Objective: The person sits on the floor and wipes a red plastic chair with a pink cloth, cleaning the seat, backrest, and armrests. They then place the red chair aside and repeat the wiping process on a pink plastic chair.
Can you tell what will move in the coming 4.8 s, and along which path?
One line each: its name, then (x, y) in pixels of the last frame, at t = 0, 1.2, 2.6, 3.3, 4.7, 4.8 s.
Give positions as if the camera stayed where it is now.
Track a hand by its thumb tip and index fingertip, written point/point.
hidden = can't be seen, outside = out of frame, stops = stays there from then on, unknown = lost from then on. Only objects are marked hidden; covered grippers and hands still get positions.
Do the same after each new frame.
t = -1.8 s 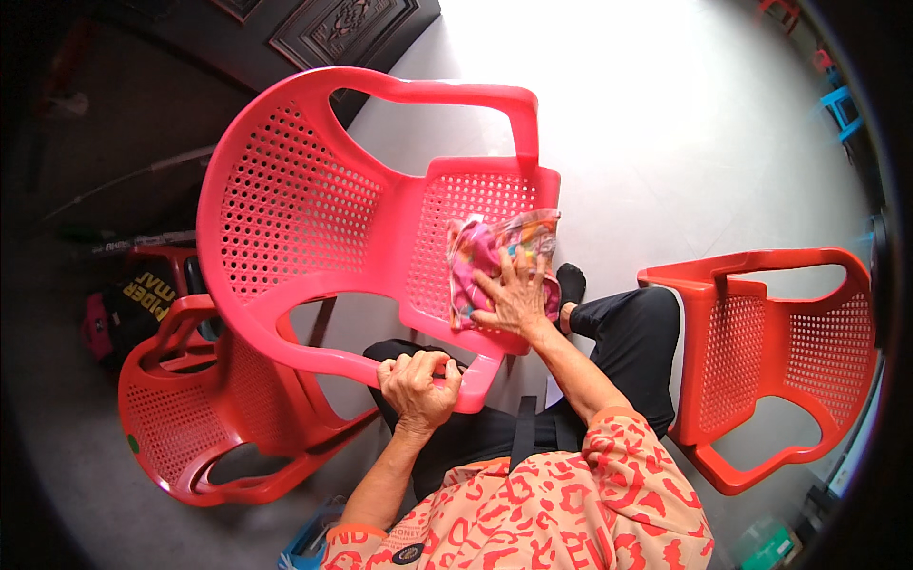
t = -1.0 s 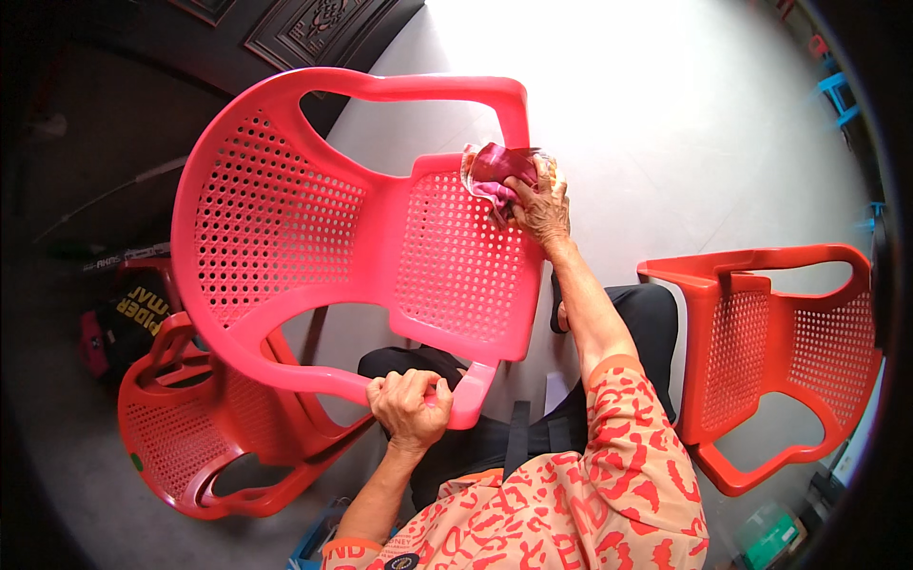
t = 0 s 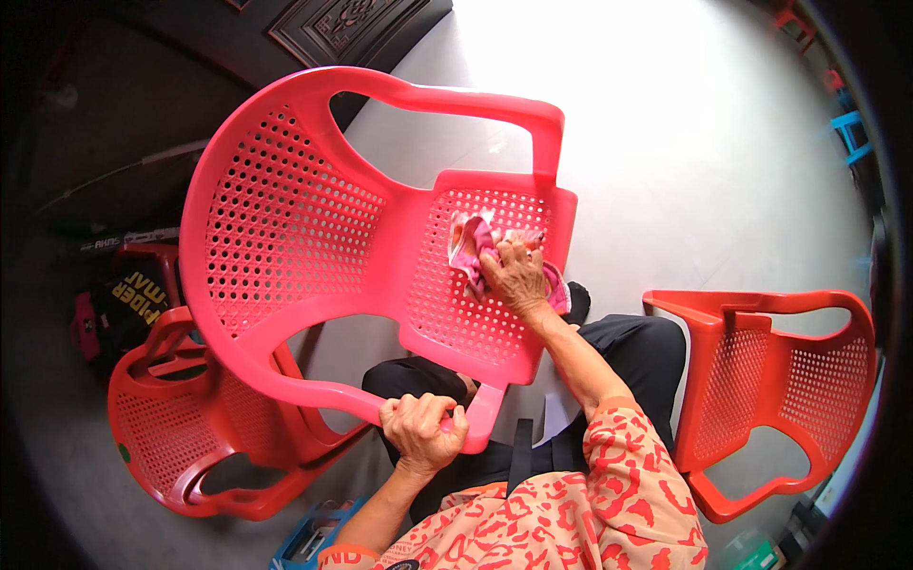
pink plastic armchair: (391, 251) (386, 252) (373, 250) (379, 245) (391, 240) (395, 242)
pink patterned cloth: (494, 256) (475, 281) (437, 243) (401, 288) (483, 200) (495, 205)
left hand: (456, 407)/(450, 411) (464, 410)/(456, 412) (471, 414)/(461, 414) (476, 411)/(460, 411) (462, 415)/(455, 415) (460, 413)/(454, 414)
right hand: (490, 267)/(490, 257) (462, 291)/(458, 278) (421, 247)/(419, 233) (389, 301)/(380, 275) (469, 204)/(466, 184) (486, 205)/(487, 183)

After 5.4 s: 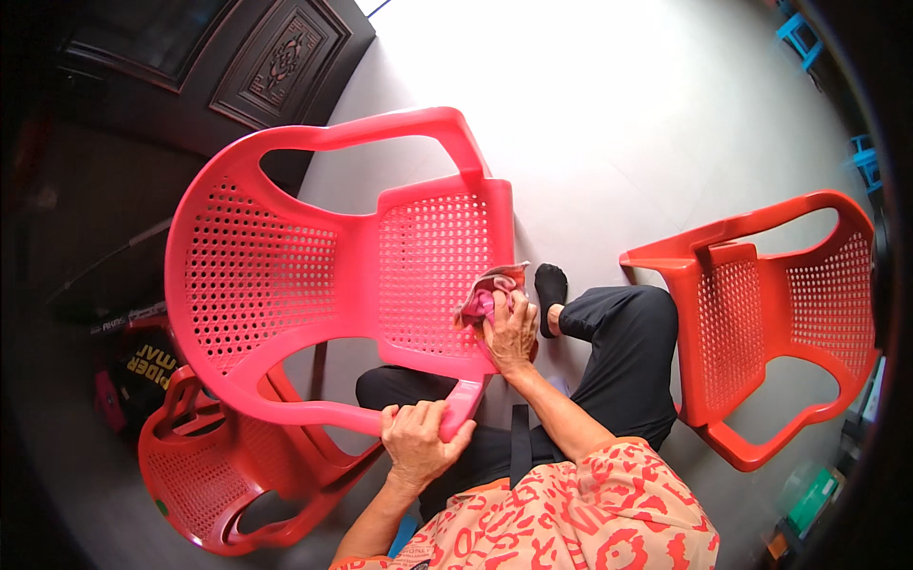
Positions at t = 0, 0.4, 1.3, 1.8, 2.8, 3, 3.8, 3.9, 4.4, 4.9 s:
pink plastic armchair: (351, 275) (357, 268) (358, 287) (353, 282) (345, 301) (340, 304) (333, 299) (337, 297) (347, 304) (348, 306)
pink patterned cloth: (491, 296) (498, 229) (498, 320) (494, 239) (488, 337) (475, 345) (423, 351) (436, 355) (443, 374) (450, 373)
left hand: (457, 415)/(441, 413) (461, 423)/(445, 420) (462, 412)/(442, 416) (463, 419)/(446, 417) (461, 408)/(446, 407) (408, 407)/(388, 400) (383, 402)/(377, 392) stops
right hand: (488, 316)/(497, 287) (498, 231)/(515, 207) (492, 316)/(515, 295) (484, 260)/(501, 224) (492, 360)/(487, 342) (485, 369)/(476, 358) (429, 372)/(421, 372) (449, 377)/(437, 377) (458, 395)/(450, 388) (463, 388)/(449, 374)

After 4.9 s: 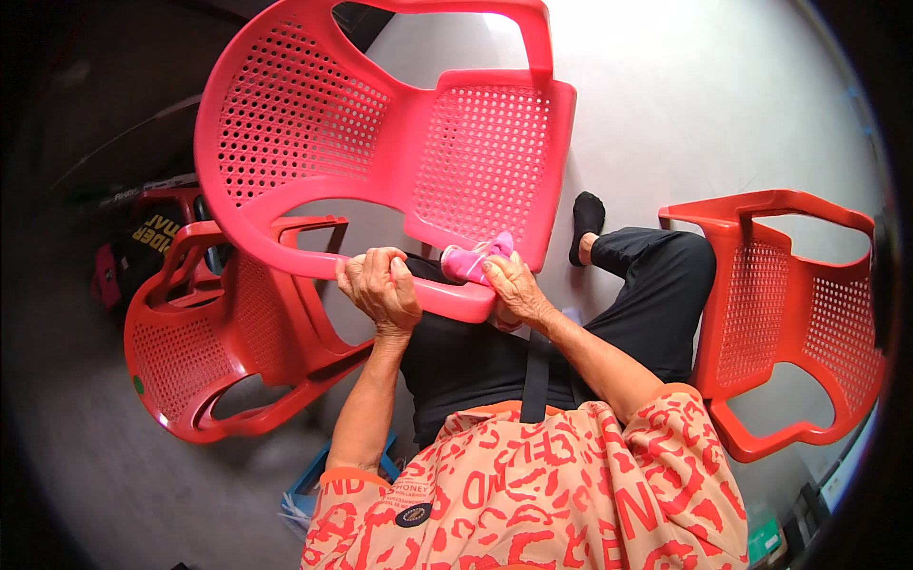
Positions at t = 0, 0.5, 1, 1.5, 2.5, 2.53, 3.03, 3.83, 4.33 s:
pink plastic armchair: (394, 154) (382, 155) (373, 156) (360, 160) (353, 164) (353, 162) (344, 161) (346, 149) (342, 146)
pink patterned cloth: (478, 261) (458, 275) (427, 283) (362, 267) (328, 271) (322, 270) (263, 231) (216, 182) (218, 197)
left hand: (401, 261)/(403, 262) (404, 253)/(404, 255) (267, 262)/(271, 254) (253, 240)/(283, 229) (260, 254)/(295, 236) (255, 257)/(292, 235) (233, 286)/(275, 226) (271, 261)/(300, 245) (265, 257)/(289, 240)
right hand: (488, 281)/(477, 261) (466, 313)/(461, 296) (452, 321)/(445, 315) (385, 300)/(378, 293) (359, 296)/(341, 296) (353, 294)/(334, 295) (277, 261)/(252, 251) (222, 214)/(208, 202) (228, 224)/(210, 216)

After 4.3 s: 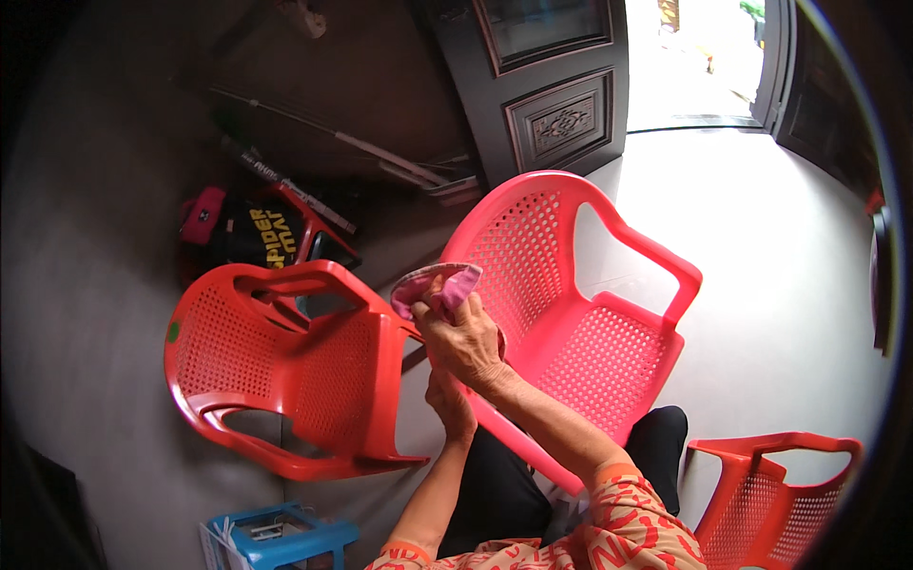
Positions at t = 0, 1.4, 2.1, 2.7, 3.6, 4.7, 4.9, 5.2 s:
pink patterned cloth: (437, 291) (489, 227) (485, 227) (487, 340) (513, 292) (536, 298) (490, 273) (481, 266)
left hand: (439, 364)/(456, 359) (440, 366)/(456, 374) (445, 368)/(460, 372) (430, 374)/(456, 367) (429, 369)/(454, 370) (431, 367)/(447, 371) stops
right hand: (429, 318)/(421, 301) (470, 258)/(471, 230) (470, 261)/(469, 232) (488, 363)/(483, 342) (495, 315)/(505, 290) (530, 299)/(550, 278) (474, 280)/(503, 233) (445, 290)/(486, 246)

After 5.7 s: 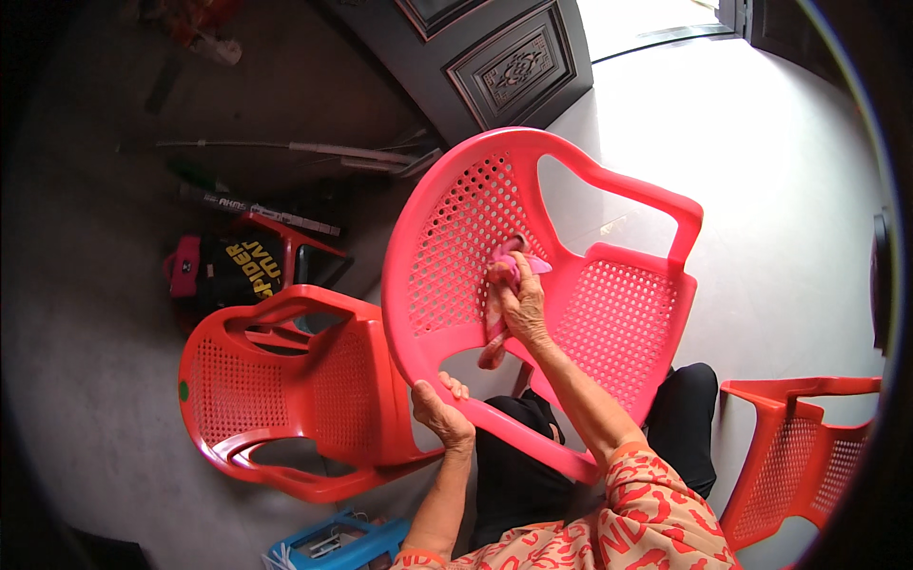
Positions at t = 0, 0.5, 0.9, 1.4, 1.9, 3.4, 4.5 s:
pink plastic armchair: (542, 296) (539, 291) (542, 289) (541, 293) (543, 294) (535, 305) (529, 314)
pink patterned cloth: (508, 278) (482, 197) (534, 260) (505, 175) (537, 270) (507, 314) (400, 289)
left hand: (413, 383)/(433, 378) (409, 388)/(433, 386) (411, 387)/(434, 384) (411, 389)/(429, 381) (412, 386)/(434, 384) (415, 383)/(428, 362) (419, 381)/(446, 352)
right hand: (489, 287)/(501, 249) (470, 230)/(473, 184) (512, 262)/(540, 233) (493, 204)/(498, 160) (520, 270)/(544, 245) (499, 322)/(493, 295) (409, 326)/(388, 291)

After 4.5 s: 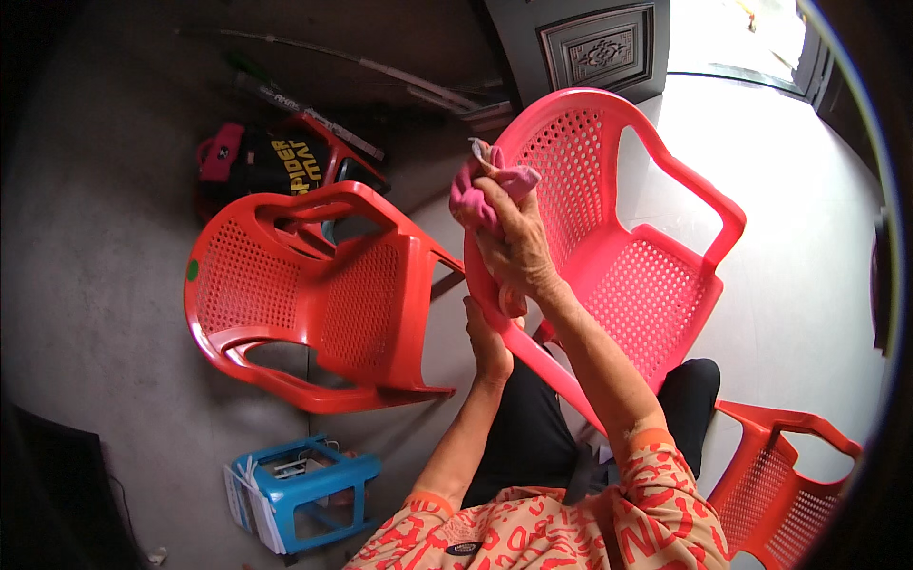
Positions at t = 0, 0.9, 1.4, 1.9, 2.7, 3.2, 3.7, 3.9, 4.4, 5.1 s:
pink patterned cloth: (489, 192) (482, 193) (498, 160) (501, 200) (536, 190) (487, 218) (535, 143) (485, 205) (553, 111) (564, 126)
left hand: (466, 297)/(499, 276) (482, 276)/(494, 285) (497, 292)/(495, 301) (463, 287)/(487, 289) (457, 291)/(487, 293) (451, 296)/(479, 298) (453, 297)/(478, 299) (448, 299)/(475, 302) (442, 306)/(470, 305) (454, 296)/(479, 292)
right hand: (484, 233)/(480, 190) (483, 233)/(471, 196) (506, 201)/(492, 156) (503, 238)/(499, 187) (507, 206)/(532, 173) (478, 239)/(475, 202) (518, 178)/(528, 127) (482, 234)/(475, 189) (547, 136)/(548, 101) (547, 150)/(562, 107)

